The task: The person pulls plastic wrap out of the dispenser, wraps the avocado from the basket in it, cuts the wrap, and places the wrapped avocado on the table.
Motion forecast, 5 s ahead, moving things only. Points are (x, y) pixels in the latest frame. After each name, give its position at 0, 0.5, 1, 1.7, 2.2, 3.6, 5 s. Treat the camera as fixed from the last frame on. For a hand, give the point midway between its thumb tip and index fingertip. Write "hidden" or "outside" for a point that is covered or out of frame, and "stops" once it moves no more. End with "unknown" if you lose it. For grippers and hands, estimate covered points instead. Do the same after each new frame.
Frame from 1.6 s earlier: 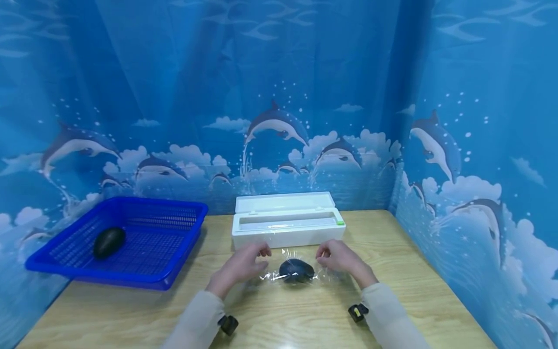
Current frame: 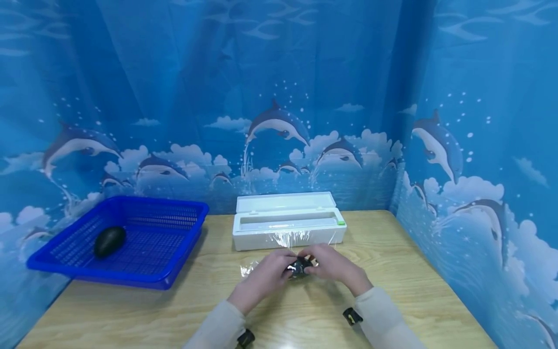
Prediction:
left hand: (295, 268) (295, 268) (294, 264) (293, 263) (296, 261) (294, 263) (285, 259)
right hand: (301, 266) (298, 268) (296, 266) (297, 264) (297, 265) (301, 262) (335, 224)

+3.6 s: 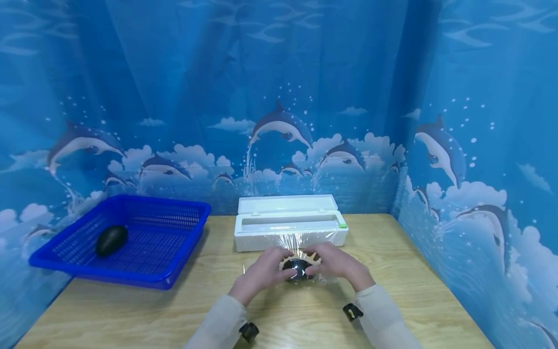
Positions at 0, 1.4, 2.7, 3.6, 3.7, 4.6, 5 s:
left hand: (296, 265) (287, 261) (286, 252) (317, 227) (318, 227) (338, 232) (336, 232)
right hand: (303, 264) (337, 226) stops

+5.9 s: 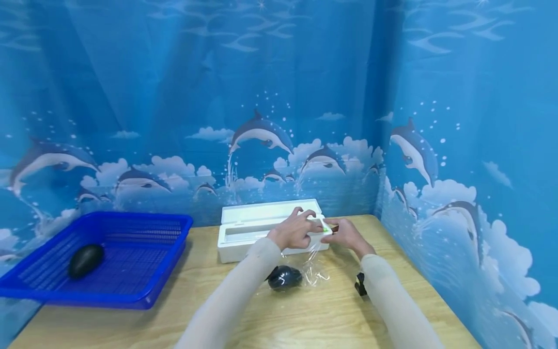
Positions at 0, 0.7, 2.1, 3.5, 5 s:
green slide cutter: (327, 230) hidden (287, 235) (250, 238) hidden
left hand: (316, 232) (318, 233) (289, 241) (253, 246) (255, 254)

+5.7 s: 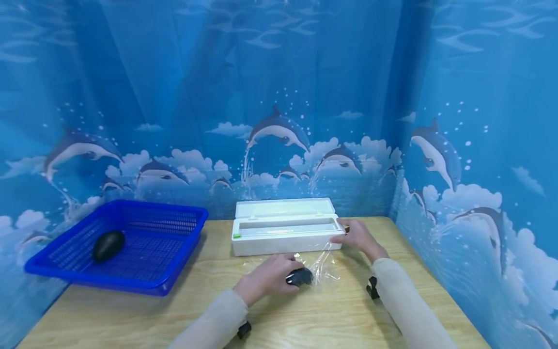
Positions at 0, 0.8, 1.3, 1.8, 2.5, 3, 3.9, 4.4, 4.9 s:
clear plastic wrap sheet: (298, 270) (291, 269) (289, 273) (289, 274) (289, 274) (288, 278) stops
left hand: (301, 280) (294, 280) (292, 273) (291, 278) (291, 276) (289, 279) stops
right hand: (334, 230) (306, 253) (297, 278) (296, 278) (294, 275) (292, 275) (290, 270) (289, 276) (293, 272)

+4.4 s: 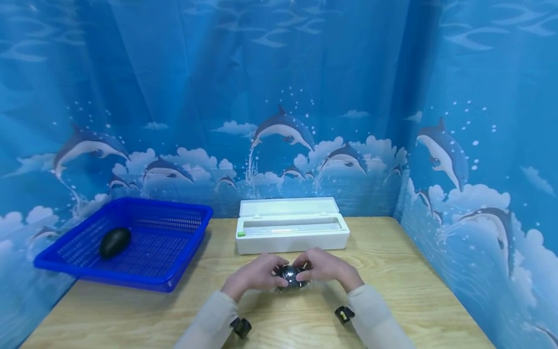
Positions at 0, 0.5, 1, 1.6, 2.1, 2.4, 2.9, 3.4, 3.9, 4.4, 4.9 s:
dark avocado: (292, 276) (293, 277) (293, 272) (294, 278) (294, 276) (294, 276) (292, 278) (289, 280) (289, 281) stops
clear plastic wrap sheet: (292, 276) (294, 278) (294, 275) (296, 280) (296, 279) (297, 279) (291, 289) (289, 291) stops
right hand: (293, 275) (297, 271) (295, 272) (295, 276) (295, 272) (295, 274) (291, 261) (290, 263) (289, 264) (291, 265) (286, 271)

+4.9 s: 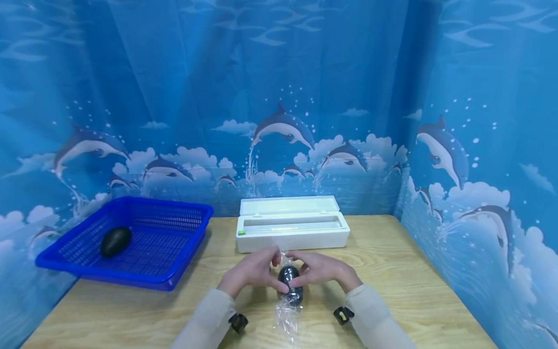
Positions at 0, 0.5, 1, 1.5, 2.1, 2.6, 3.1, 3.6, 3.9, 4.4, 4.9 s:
dark avocado: (290, 284) (290, 284) (291, 286) (291, 286) (292, 285) (292, 272) (291, 262) (290, 258) (291, 256) (293, 253) (290, 250)
clear plastic wrap sheet: (289, 292) (289, 292) (290, 293) (291, 296) (291, 297) (290, 284) (289, 276) (288, 271) (288, 267) (290, 263) (288, 259)
left hand: (284, 278) (289, 273) (289, 281) (286, 284) (289, 287) (291, 274) (288, 264) (289, 262) (289, 260) (290, 255) (287, 253)
right hand: (286, 269) (288, 268) (288, 272) (290, 280) (292, 287) (293, 274) (290, 265) (287, 260) (287, 256) (288, 256) (289, 250)

